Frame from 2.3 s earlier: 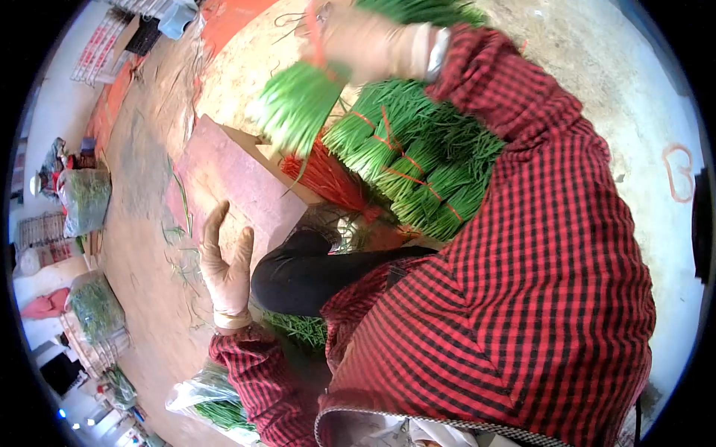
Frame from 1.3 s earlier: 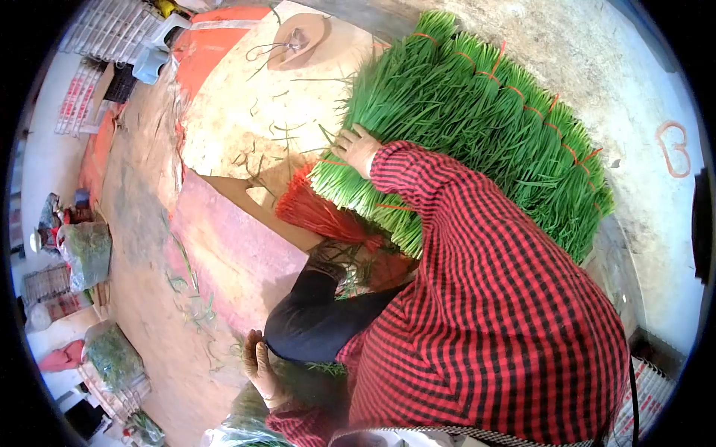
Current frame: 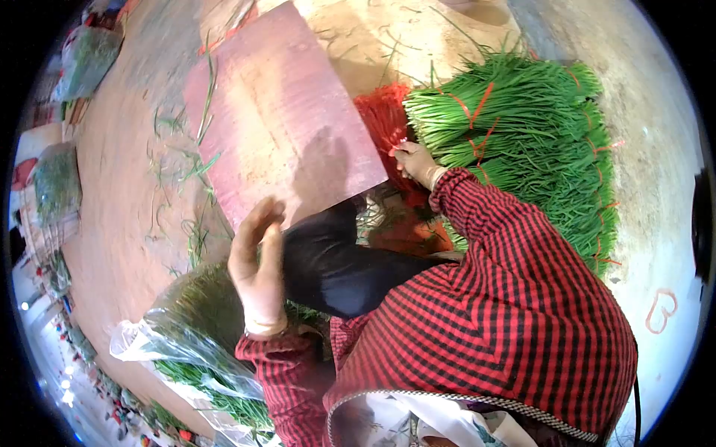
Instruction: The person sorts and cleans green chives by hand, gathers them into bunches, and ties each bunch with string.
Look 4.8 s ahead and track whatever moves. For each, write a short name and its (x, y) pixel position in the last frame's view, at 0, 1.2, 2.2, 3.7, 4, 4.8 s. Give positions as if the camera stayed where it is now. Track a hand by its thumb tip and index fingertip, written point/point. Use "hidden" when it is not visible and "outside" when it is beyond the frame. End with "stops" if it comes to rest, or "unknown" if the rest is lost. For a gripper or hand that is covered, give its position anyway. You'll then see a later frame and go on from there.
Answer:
red tying string: (396, 145) (395, 170) (265, 84) (265, 84) (265, 84) hidden
loose bunch of green chives: hidden hidden hidden (247, 412) (253, 409) (237, 426)
left hand: (278, 230)/(272, 204) (350, 159)/(368, 153) (244, 216)/(238, 204) (276, 424)/(275, 424) (293, 431)/(290, 431) (290, 445)/outside
right hand: (391, 156)/(389, 158) (402, 186)/(398, 177) (545, 76)/(547, 78) (270, 415)/(246, 422) (267, 409)/(251, 417) (244, 426)/(233, 436)

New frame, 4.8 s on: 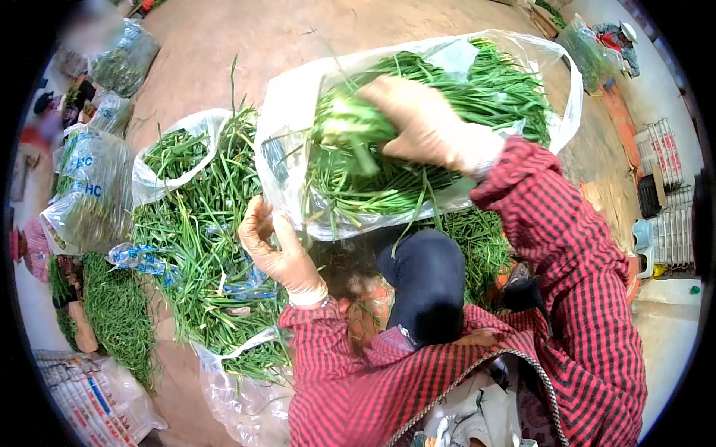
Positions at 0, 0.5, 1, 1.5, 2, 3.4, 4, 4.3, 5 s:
loose bunch of green chives: (386, 121) (350, 133) (388, 94) (392, 130) (431, 92) (652, 222) (525, 296) (535, 297) (534, 292)
left hand: (279, 215)/(263, 202) (323, 171)/(290, 146) (279, 154)/(261, 143) (314, 134)/(333, 104) (356, 72)/(377, 24) (669, 247)/(674, 228) (514, 263)/(524, 274) (525, 261)/(537, 274) (522, 347)/(524, 330)
right hand: (388, 139)/(365, 93) (348, 153)/(328, 112) (397, 115)/(384, 57) (403, 160)/(382, 88) (436, 137)/(408, 45) (657, 284)/(683, 213) (517, 280)/(518, 286) (528, 282)/(527, 283) (577, 261)/(560, 248)

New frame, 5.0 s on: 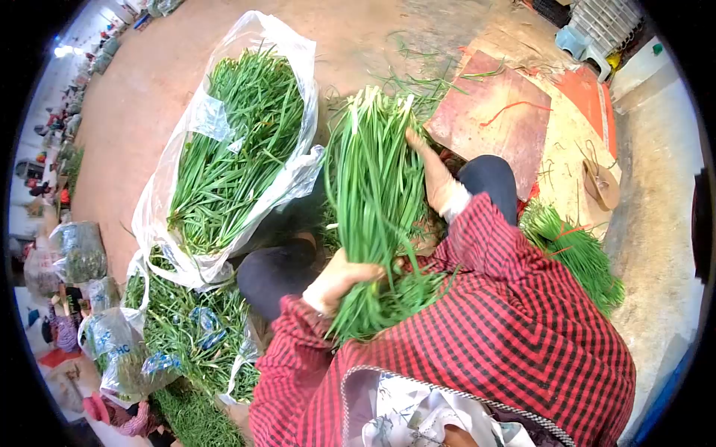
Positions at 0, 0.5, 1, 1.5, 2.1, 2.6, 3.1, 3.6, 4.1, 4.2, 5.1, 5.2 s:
loose bunch of green chives: (373, 207) (339, 261) (311, 272) (333, 271) (318, 263) (318, 261) (327, 270) (326, 260) (332, 266) (333, 273) (337, 275) (341, 282)
left hand: (381, 271)/(387, 249) (338, 349)/(339, 321) (321, 338)/(339, 317) (333, 352)/(346, 329) (330, 352)/(331, 333) (333, 348)/(331, 324) (335, 352)/(335, 329) (339, 346)/(338, 325) (342, 349)/(339, 328) (338, 352)/(336, 330) (325, 345)/(313, 307) (319, 344)/(307, 297)
right hand: (407, 136)/(389, 140) (374, 149)/(369, 147) (374, 250)/(336, 219) (344, 174)/(341, 171) (350, 217)/(351, 200) (346, 235)/(352, 194) (355, 189)/(349, 183) (347, 216)/(353, 179) (358, 183)/(358, 174) (376, 151)/(377, 140) (368, 240)/(339, 186) (354, 260)/(327, 234)

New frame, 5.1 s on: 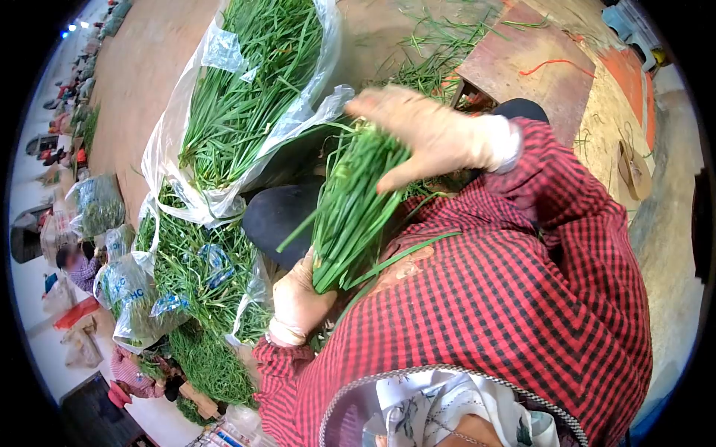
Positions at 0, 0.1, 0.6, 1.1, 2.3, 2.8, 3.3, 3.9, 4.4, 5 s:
loose bunch of green chives: (352, 212) (355, 219) (313, 209) (320, 208) (342, 234) (347, 235) (351, 223) (353, 220) (352, 226) (345, 233)
left hand: (332, 289)/(322, 245) (325, 287)/(316, 235) (276, 290)/(266, 247) (287, 285)/(275, 244) (303, 305)/(301, 267) (308, 297)/(308, 263) (311, 295)/(306, 264) (311, 294)/(306, 259) stops
right hand: (388, 174)/(359, 111) (371, 195)/(341, 164) (438, 97)/(436, 88) (381, 167)/(393, 123) (384, 149)/(393, 131) (379, 182)/(391, 174) (424, 95)/(430, 80) (406, 169)/(407, 152) (423, 142)/(421, 135) (375, 208)/(379, 203)

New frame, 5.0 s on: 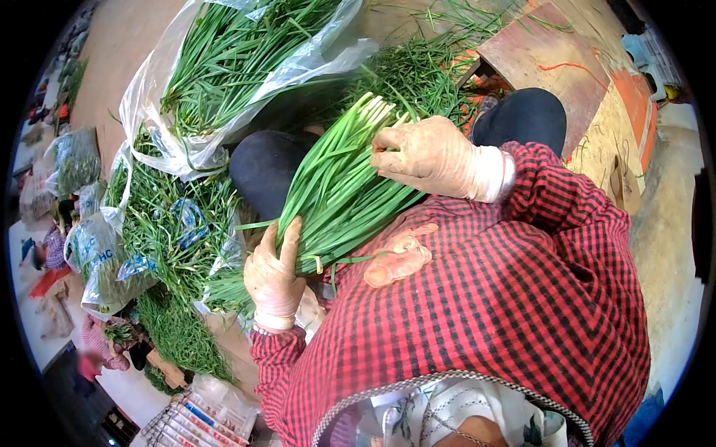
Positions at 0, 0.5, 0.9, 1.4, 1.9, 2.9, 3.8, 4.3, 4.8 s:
loose bunch of green chives: (341, 196) (351, 190) (352, 200) (354, 187) (353, 189) (350, 163) (355, 163) (372, 166) (376, 173)
left hand: (294, 263)/(296, 219) (295, 260)/(295, 219) (293, 260)/(298, 216) (297, 256)/(274, 218) (296, 250)/(268, 212) (318, 277)/(318, 241) (325, 274)/(325, 239) (337, 280)/(340, 241) (341, 281)/(343, 244)
right hand: (387, 169)/(391, 164) (468, 83)/(467, 88) (363, 150)/(343, 132) (433, 73)/(429, 82) (411, 138)/(399, 142) (476, 62)/(479, 57) (439, 64)/(432, 53) (426, 76)/(414, 74) (455, 29)/(452, 36)

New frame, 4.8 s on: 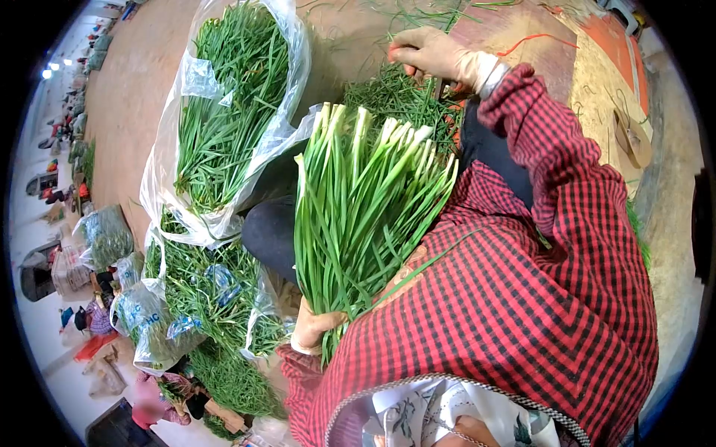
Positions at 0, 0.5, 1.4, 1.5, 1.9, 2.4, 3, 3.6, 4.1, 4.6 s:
loose bunch of green chives: (356, 218) (350, 207) (314, 77) (333, 55) (422, 46) (335, 175) (336, 206) (342, 205) (308, 191) (229, 202)
left hand: (344, 315)/(341, 284) (339, 310)/(335, 278) (351, 175)/(287, 133) (380, 158)/(311, 102) (280, 130)/(283, 99) (230, 178)/(252, 120) (263, 158)/(260, 125) (268, 154)/(260, 120) (180, 166)/(173, 144) (93, 271)/(75, 243)
right hand: (381, 65)/(385, 70) (360, 77)/(359, 79) (320, 91)/(299, 92) (336, 63)/(315, 79) (444, 59)/(426, 64) (352, 208)/(326, 112) (330, 205)/(312, 168) (291, 151)/(310, 167) (292, 112)/(288, 99) (430, 128)/(429, 120)

